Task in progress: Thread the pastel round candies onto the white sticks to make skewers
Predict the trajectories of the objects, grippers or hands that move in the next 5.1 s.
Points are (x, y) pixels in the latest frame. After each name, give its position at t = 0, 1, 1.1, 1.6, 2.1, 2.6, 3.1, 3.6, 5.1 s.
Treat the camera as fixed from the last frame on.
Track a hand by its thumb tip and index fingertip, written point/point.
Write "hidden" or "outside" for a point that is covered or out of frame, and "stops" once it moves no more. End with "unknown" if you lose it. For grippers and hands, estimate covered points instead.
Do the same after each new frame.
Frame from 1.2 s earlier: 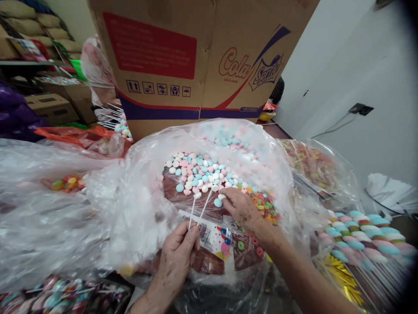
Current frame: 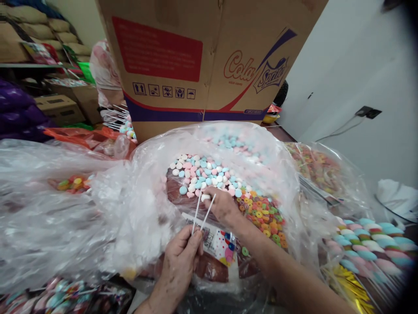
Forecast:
pair of white sticks: (201, 215) (210, 215) (210, 215) (207, 215) (204, 215) (208, 214) (209, 214) (214, 218) (206, 213)
white round marshmallow candy: (206, 198) (225, 197) (224, 199) (219, 203) (206, 221) (210, 221) (210, 222) (216, 226) (208, 222)
red gummy ring candy: hidden hidden hidden hidden hidden hidden hidden (232, 201) (212, 214)
left hand: (202, 229)/(201, 248) (207, 234)/(208, 246) (207, 234)/(208, 246) (206, 233)/(206, 247) (205, 232)/(204, 248) (205, 233)/(204, 248) (206, 234)/(205, 249) (211, 237)/(212, 248) (206, 233)/(204, 248)
right hand: (206, 199)/(202, 198) (227, 198)/(222, 190) (226, 200)/(221, 191) (222, 206)/(212, 196) (221, 217)/(212, 205) (244, 205)/(242, 207) (239, 207)/(235, 211) (234, 204)/(234, 201) (221, 206)/(221, 209)

